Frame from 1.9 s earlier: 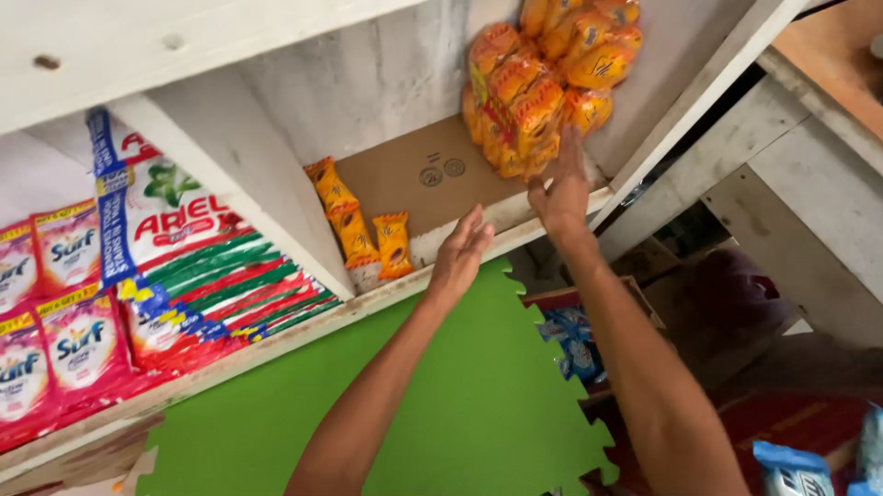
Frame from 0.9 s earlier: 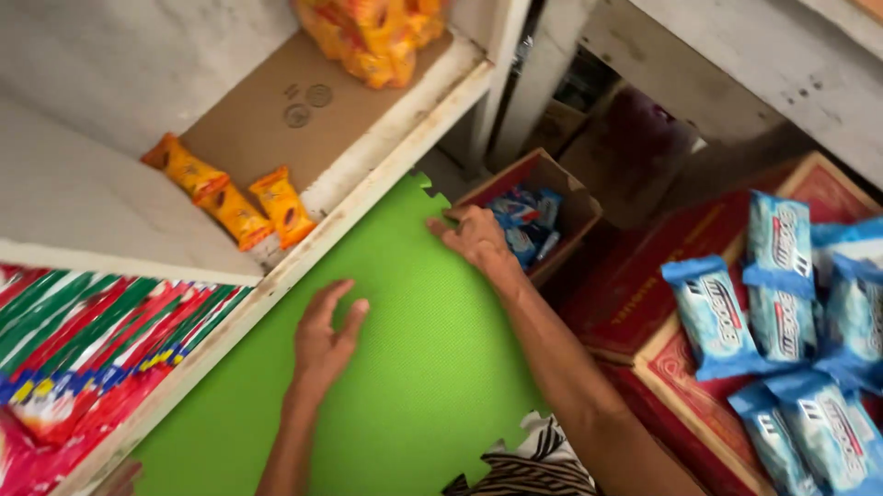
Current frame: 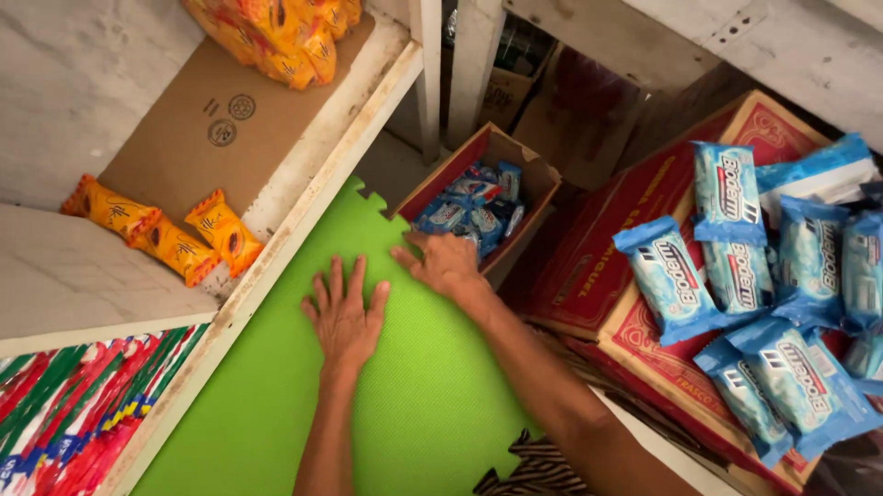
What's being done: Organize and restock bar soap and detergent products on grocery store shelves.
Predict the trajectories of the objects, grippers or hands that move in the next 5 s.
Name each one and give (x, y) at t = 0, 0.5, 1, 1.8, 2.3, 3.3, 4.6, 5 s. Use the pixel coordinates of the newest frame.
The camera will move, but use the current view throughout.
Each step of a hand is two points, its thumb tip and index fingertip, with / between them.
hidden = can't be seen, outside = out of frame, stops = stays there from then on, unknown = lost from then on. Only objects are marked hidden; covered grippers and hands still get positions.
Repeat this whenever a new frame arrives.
orange Silka soap pack: (112, 209) (112, 209) (112, 209) (112, 209) (112, 209) (112, 209) (133, 200) (164, 182)
orange Silka soap pack: (225, 233) (225, 233) (225, 233) (225, 233) (225, 233) (145, 247) (52, 257) (52, 257)
light blue Bioderm soap pack: (669, 280) (669, 280) (669, 280) (671, 250) (617, 243) (260, 326) (235, 288) (204, 269)
green foam puzzle mat: (362, 375) (349, 380) (376, 346) stops
left hand: (385, 287)/(358, 258) (368, 297)/(347, 270) (467, 281)/(464, 254) (691, 270)/(700, 238) (631, 244)/(619, 194) (252, 327)/(234, 314) (239, 288)/(222, 273) (216, 270)/(182, 253)
right hand: (395, 254)/(408, 237) (390, 284)/(383, 260) (459, 343)/(457, 314) (667, 339)/(690, 307) (686, 290)/(699, 263) (168, 278)/(154, 268) (166, 236)/(152, 224) (185, 214)/(183, 195)

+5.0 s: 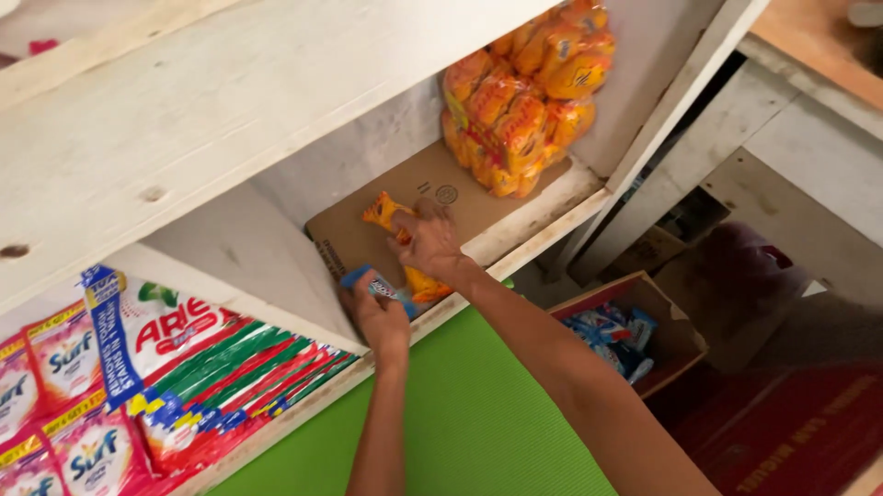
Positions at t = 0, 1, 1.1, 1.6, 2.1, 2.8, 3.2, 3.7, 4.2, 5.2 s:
orange Silka soap pack: (388, 215) (506, 206) (527, 205) (560, 181) (579, 162) (572, 170) (577, 160) (574, 159) (566, 158) (573, 162)
orange Silka soap pack: hidden (409, 246) (409, 246) (408, 248) (413, 246) (423, 242) (425, 242) (428, 241) (435, 238) (435, 254)
orange Silka soap pack: (426, 285) (481, 228) (486, 226) (498, 218) (509, 219) (515, 223) (515, 218) (518, 214) (550, 207) (632, 177)
left hand: (385, 296)/(369, 272) (459, 264)/(430, 247) (463, 266)/(430, 248) (466, 266)/(430, 247) (467, 265)/(434, 246) (444, 275)/(441, 247) (450, 266)/(442, 248) (451, 267)/(443, 248) (475, 261)/(448, 245) (563, 189)/(552, 186)
right hand: (390, 244)/(397, 229) (511, 209)/(525, 197) (527, 203)/(543, 179) (535, 209)/(540, 186) (552, 190)/(547, 172) (449, 248)/(445, 216) (541, 182)/(564, 158) (556, 174)/(553, 170) (568, 185)/(565, 162) (569, 185)/(567, 170)

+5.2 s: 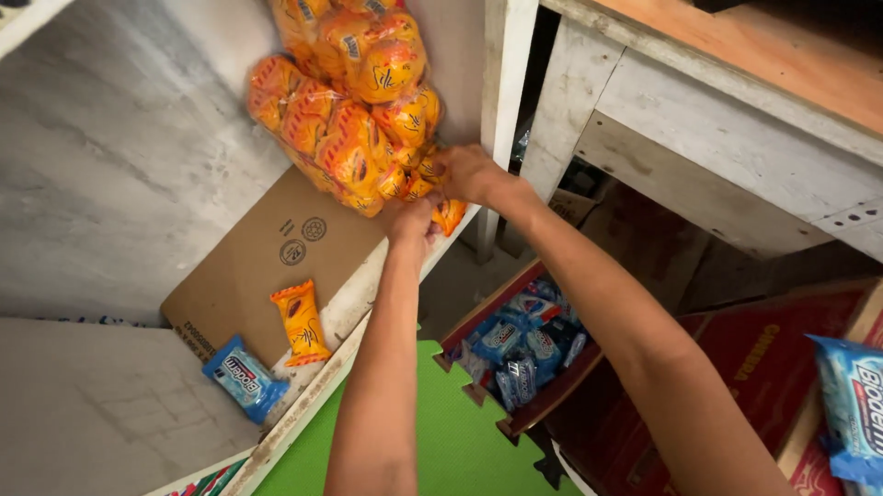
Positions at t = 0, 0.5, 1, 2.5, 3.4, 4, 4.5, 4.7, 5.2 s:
orange Silka soap pack: (432, 168) (426, 164) (426, 164) (426, 164) (449, 169) (440, 146) (444, 159) stops
orange Silka soap pack: (301, 322) (301, 322) (301, 322) (301, 322) (301, 322) (301, 322) (301, 322) (301, 322) (297, 298)
orange Silka soap pack: (446, 214) (436, 197) (428, 195) (430, 193) (419, 190) (425, 188) (412, 176) (415, 181) (414, 185)
left hand: (440, 194)/(428, 193) (418, 178)/(416, 183) (401, 192)/(405, 204) (440, 230)/(428, 203) (418, 226)/(411, 215) (442, 232)/(439, 209) (433, 236)/(426, 213) (427, 229)/(427, 223) (323, 291)/(282, 267)
right hand: (439, 192)/(437, 173) (447, 197)/(427, 177) (450, 196)/(440, 188) (453, 197)/(448, 186) (415, 210)/(422, 178) (443, 175)/(435, 168) (416, 192)/(413, 177) (426, 200)/(412, 178) (381, 280)/(376, 274)

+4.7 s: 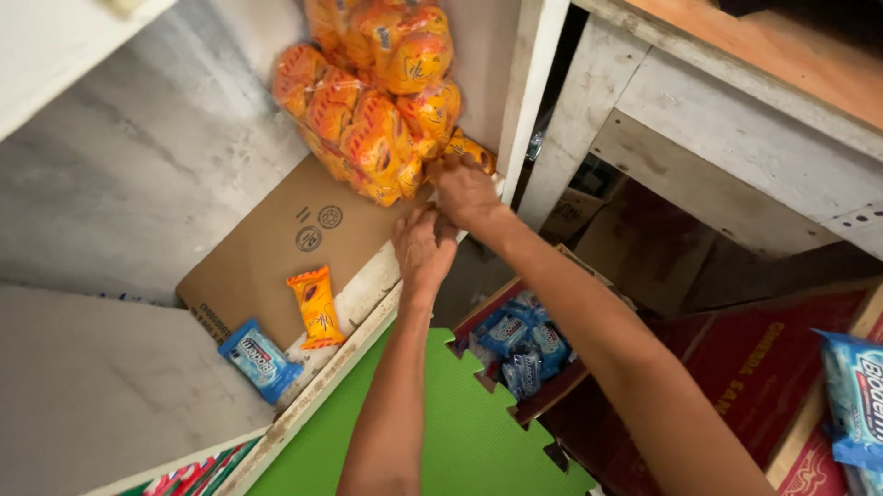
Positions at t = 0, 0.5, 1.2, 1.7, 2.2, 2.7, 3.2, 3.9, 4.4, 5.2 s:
orange Silka soap pack: (316, 307) (319, 279) (427, 218) (424, 206) (429, 198) stops
left hand: (445, 220)/(445, 214) (339, 278)/(301, 253) (426, 214)/(409, 194) (432, 206)/(397, 194) (437, 197)/(411, 183) (431, 205)/(408, 189) (419, 218)/(413, 194) (431, 216)/(415, 187) (436, 209)/(421, 183) (444, 214)/(429, 197)
right hand: (444, 191)/(431, 170) (399, 268)/(394, 262) (440, 234)/(422, 195) (450, 227)/(435, 193) (453, 208)/(441, 186) (445, 202)/(442, 193) (423, 221)/(429, 186) (434, 210)/(438, 195) (450, 190)/(443, 158) (457, 212)/(449, 187)

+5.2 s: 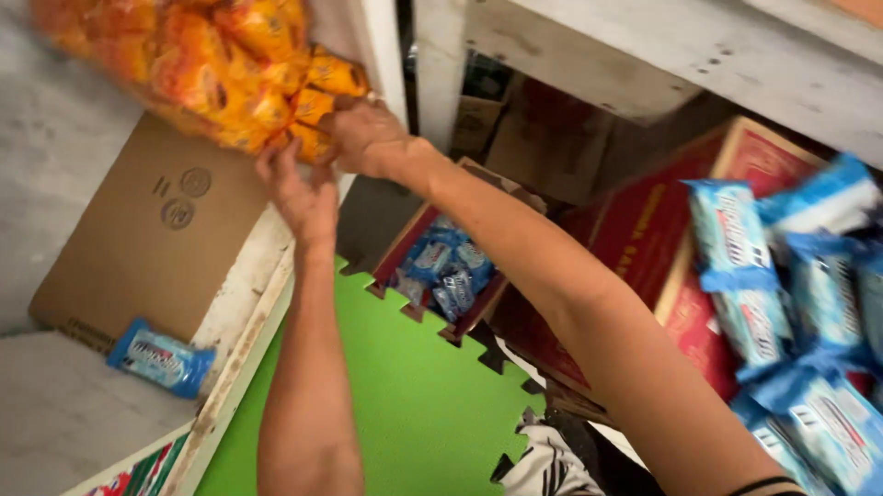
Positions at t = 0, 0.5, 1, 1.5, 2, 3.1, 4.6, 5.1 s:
light blue Bioderm soap pack: (161, 358) (161, 358) (161, 358) (161, 358) (161, 358) (123, 355) (168, 348) (167, 348)
green foam puzzle mat: (379, 413) (379, 413) (379, 413) (314, 472) (324, 484) (350, 420) stops
left hand: (322, 158)/(297, 142) (369, 259)/(362, 263) (498, 466)/(475, 393) (494, 473)/(485, 438) (508, 492)/(506, 464) (210, 347)/(141, 332) (199, 333)/(170, 323) (519, 267)/(505, 249)
right hand: (334, 153)/(318, 125) (371, 178)/(348, 154) (391, 280)/(377, 247) (449, 294)/(443, 260) (516, 312)/(482, 264) (425, 416)/(390, 371) (763, 315)/(754, 305) outside

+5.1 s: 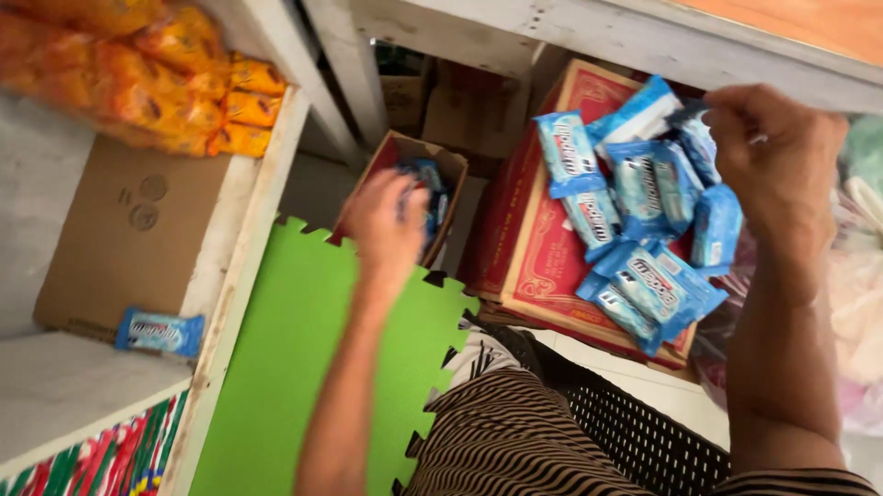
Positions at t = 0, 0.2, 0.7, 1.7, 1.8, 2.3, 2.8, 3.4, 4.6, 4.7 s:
light blue Bioderm soap pack: (159, 332) (159, 332) (159, 332) (159, 332) (159, 332) (159, 332) (159, 332) (159, 332) (136, 228) (134, 227)
light blue Bioderm soap pack: (568, 152) (568, 152) (569, 145) (553, 152) (556, 157) (568, 177) (540, 184) (262, 269) (176, 305) (169, 286)
dark blue Bioderm soap pack: (700, 143) (700, 143) (713, 132) (719, 134) (713, 136) (716, 152) (720, 174) hidden hidden hidden
blue Bioderm soap pack: (676, 186) (676, 186) (676, 186) (694, 173) (677, 170) (680, 173) hidden hidden hidden hidden
left hand: (421, 192)/(408, 181) (525, 153)/(498, 140) (574, 136)/(536, 126) (545, 149)/(531, 136) (544, 154)/(532, 141) (539, 157)/(542, 152) (520, 179)/(517, 159) (285, 259)/(267, 259) (187, 305)/(155, 309) (175, 288)/(142, 298)
right hand: (725, 112)/(715, 105) (763, 111)/(766, 101) (697, 151)/(718, 114) (640, 204)/(680, 155) (644, 202)/(681, 161) (667, 175)/(692, 174) (579, 193)/(575, 156) (296, 272)/(254, 238) (165, 242)/(133, 217) (175, 241)/(136, 213)

